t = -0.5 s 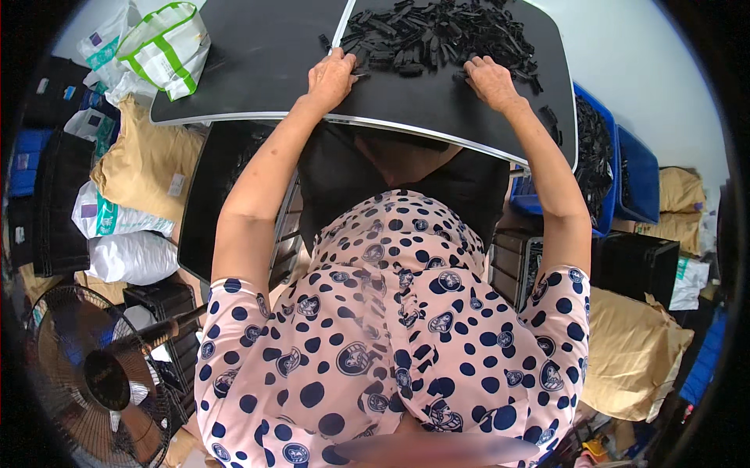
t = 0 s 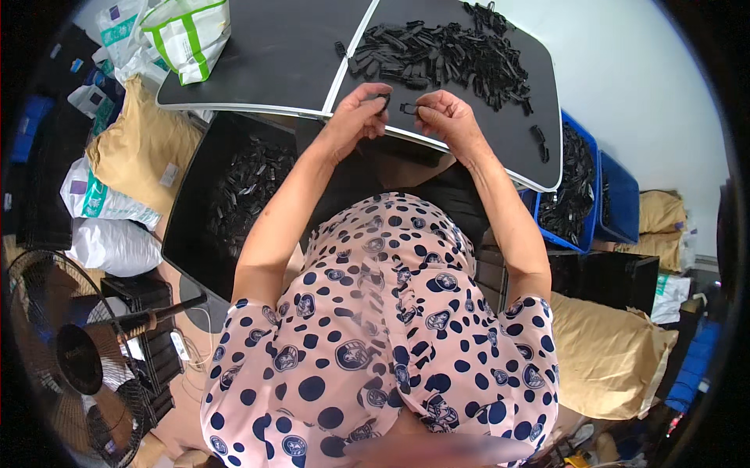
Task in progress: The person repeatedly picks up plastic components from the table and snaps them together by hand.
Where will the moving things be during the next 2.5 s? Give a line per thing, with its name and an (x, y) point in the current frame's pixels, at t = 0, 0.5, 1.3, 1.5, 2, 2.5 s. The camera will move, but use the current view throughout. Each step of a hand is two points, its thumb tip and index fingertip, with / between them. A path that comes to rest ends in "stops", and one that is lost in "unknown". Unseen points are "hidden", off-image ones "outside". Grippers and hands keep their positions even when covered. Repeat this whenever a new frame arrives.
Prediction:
black plastic clip body: (380, 102) (395, 113) (401, 144) (401, 148) (401, 125) hidden
black plastic slotted clip piece: (410, 109) (417, 114) (414, 148) (414, 155) (405, 137) hidden
left hand: (385, 104)/(387, 89) (390, 123)/(390, 109) (399, 151)/(399, 134) (400, 157)/(401, 142) (395, 121)/(406, 121) (336, 69)/(341, 61)
right hand: (422, 109)/(418, 103) (434, 113)/(429, 105) (414, 144)/(417, 148) (412, 150)/(414, 156) (412, 117)/(388, 136) (419, 91)/(419, 75)

